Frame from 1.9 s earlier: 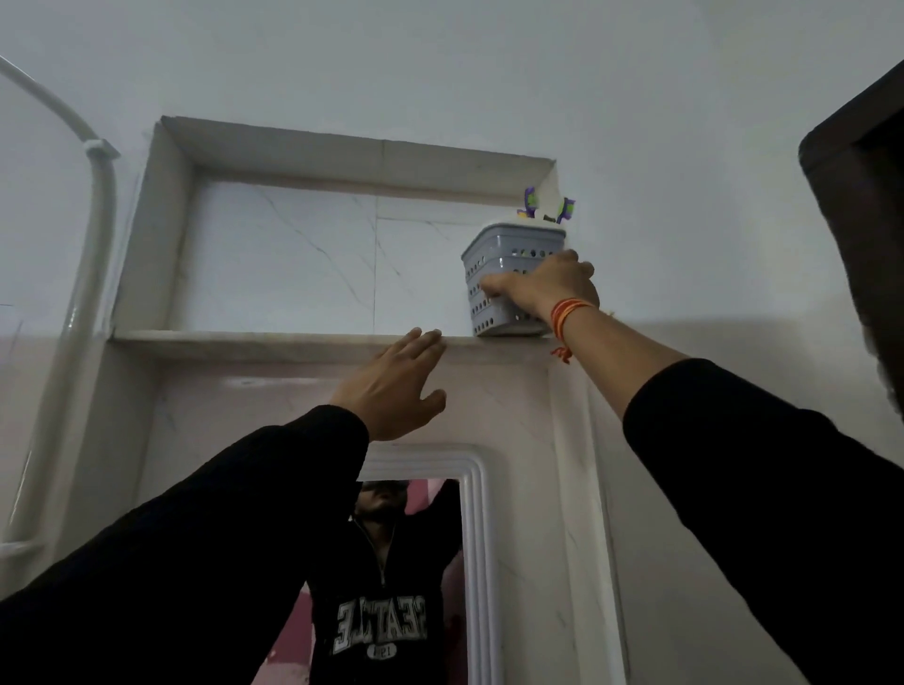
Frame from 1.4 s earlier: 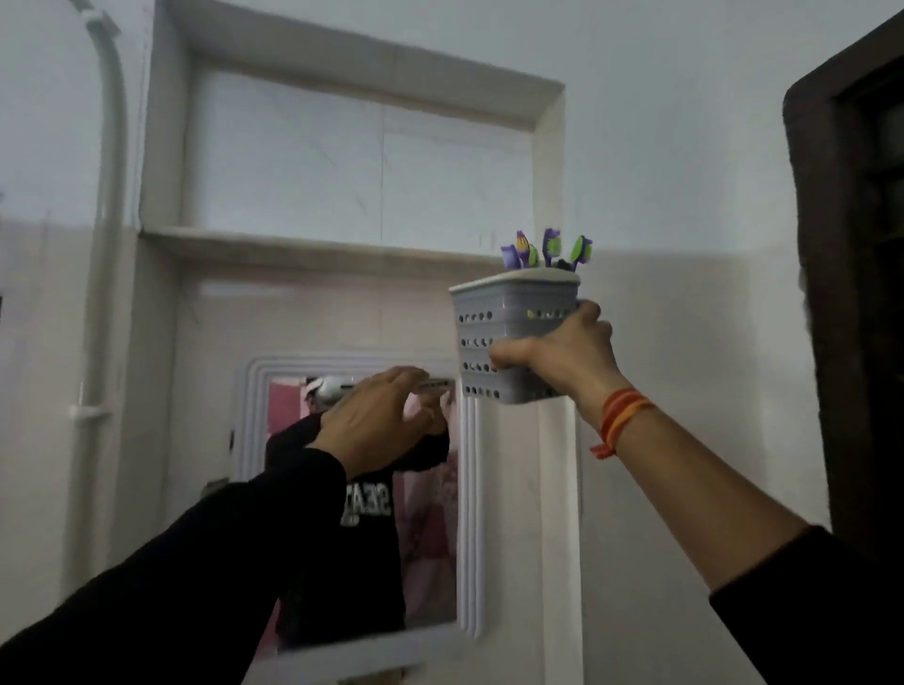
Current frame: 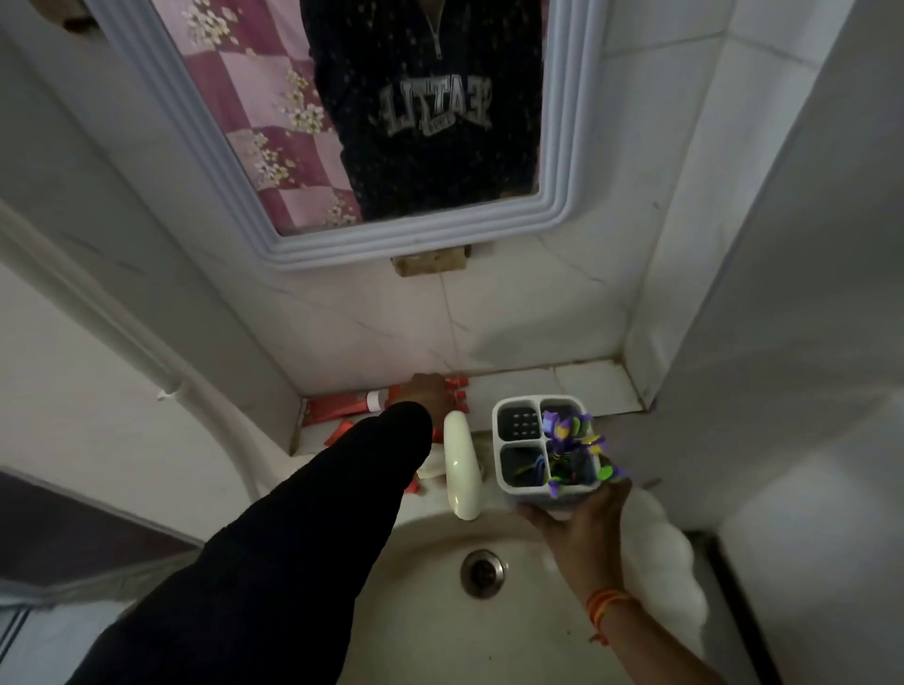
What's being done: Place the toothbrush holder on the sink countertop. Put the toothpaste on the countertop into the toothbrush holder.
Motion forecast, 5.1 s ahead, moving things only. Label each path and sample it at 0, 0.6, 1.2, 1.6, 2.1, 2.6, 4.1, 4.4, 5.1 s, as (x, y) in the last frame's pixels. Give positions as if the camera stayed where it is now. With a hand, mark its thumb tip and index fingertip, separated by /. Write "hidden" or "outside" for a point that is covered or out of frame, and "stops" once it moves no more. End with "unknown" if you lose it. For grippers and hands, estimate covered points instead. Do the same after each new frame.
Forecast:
small red toothpaste tube: (455, 405) (553, 399) (547, 403) (543, 405) hidden hidden hidden hidden hidden
red toothpaste tube with red cap: (395, 469) (395, 469) (395, 469) (395, 469) (395, 469) (396, 458) (574, 407) stops
small red toothpaste tube: hidden hidden hidden hidden (431, 415) (431, 415) (431, 415) (451, 408) (493, 382)
left hand: (455, 413)/(451, 405) (536, 393)/(550, 376) (573, 407)/(560, 405) (547, 390)/(534, 401) (371, 470)/(391, 456) (376, 454)/(386, 437) (457, 380)/(455, 381) (451, 407)/(452, 394) (484, 389)/(487, 369)
right hand: (513, 509)/(582, 460) (539, 510)/(564, 452) (541, 505)/(562, 452) (542, 507)/(561, 456) (542, 507)/(559, 458) (542, 507)/(554, 462) (542, 504)/(561, 444) (541, 504)/(561, 448) (541, 507)/(557, 459)

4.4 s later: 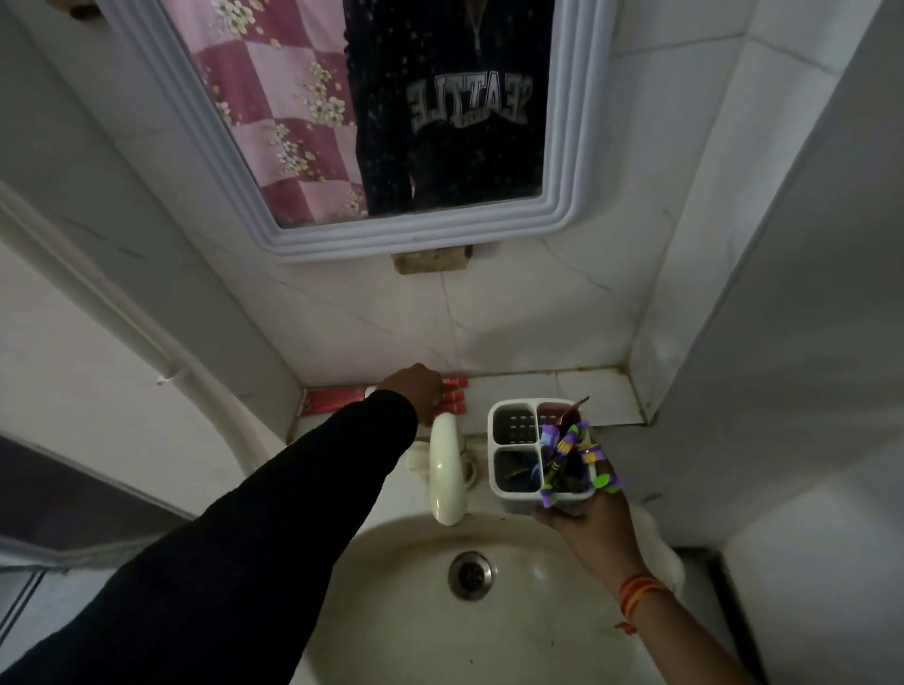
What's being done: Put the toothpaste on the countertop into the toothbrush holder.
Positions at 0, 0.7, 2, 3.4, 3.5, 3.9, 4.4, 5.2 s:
small red toothpaste tube: (449, 407) (490, 384) (512, 433) (511, 433) (511, 432) (510, 433) (515, 440) (509, 431)
small red toothpaste tube: (452, 395) (452, 395) (436, 396) (508, 384) (509, 405) (513, 418) (523, 433) hidden
small red toothpaste tube: (452, 383) (452, 383) (452, 383) (452, 383) (451, 382) (447, 382) (443, 381) (496, 400)
left hand: (446, 407)/(449, 394) (477, 391)/(482, 371) (445, 381)/(451, 385) (497, 366)/(500, 360) (500, 399)/(508, 388) (483, 402)/(493, 396) (413, 398)/(425, 380) (484, 367)/(497, 354)

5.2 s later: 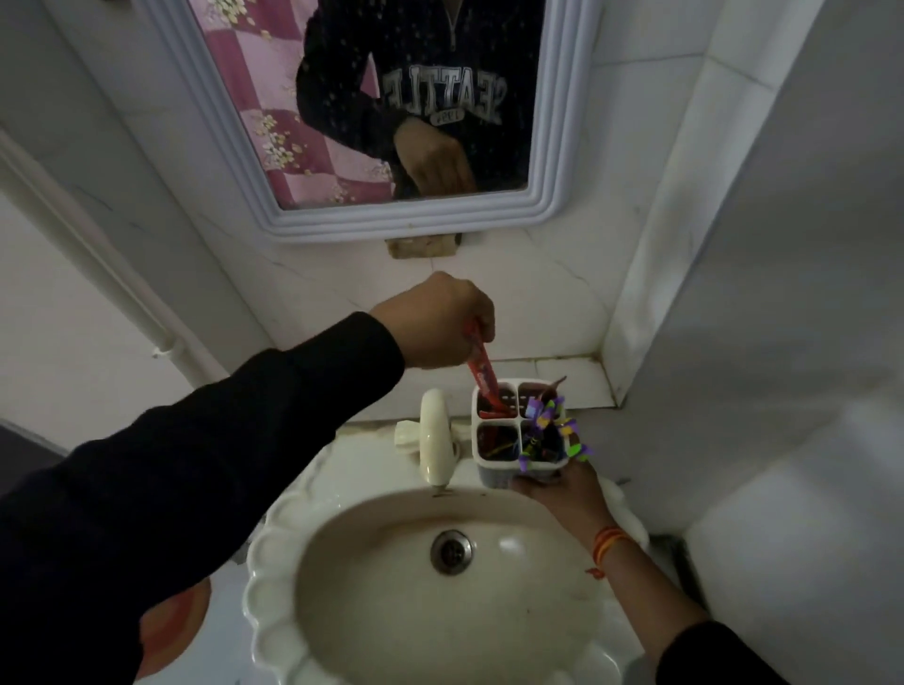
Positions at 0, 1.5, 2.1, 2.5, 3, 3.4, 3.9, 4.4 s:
grey perforated toothbrush holder: (518, 431) (523, 429) (518, 432) (519, 444) (518, 442) (518, 434) (569, 368) (577, 360)
red toothpaste tube with red cap: (548, 393) (553, 396) (549, 391) (547, 391) (545, 391) (545, 391) (595, 316) (589, 306)
small red toothpaste tube: (483, 373) (506, 456) (499, 452) (498, 453) (497, 454) (499, 455) (550, 378) (565, 361)
large red toothpaste tube with white cap: hidden (345, 379) (483, 388) (497, 439) (502, 441) (497, 438) (546, 358) (562, 343)
left hand: (473, 343)/(485, 332) (370, 395)/(365, 371) (487, 394)/(498, 358) (500, 428)/(506, 413) (495, 429)/(497, 424) (482, 375)/(477, 390) (520, 336)/(529, 343) (551, 346)/(551, 345)
right hand: (517, 483)/(534, 440) (509, 484)/(519, 446) (511, 484)/(528, 441) (510, 484)/(530, 439) (510, 484)/(530, 435) (509, 480)/(537, 443) (563, 411)/(588, 374) (592, 392)/(618, 364)

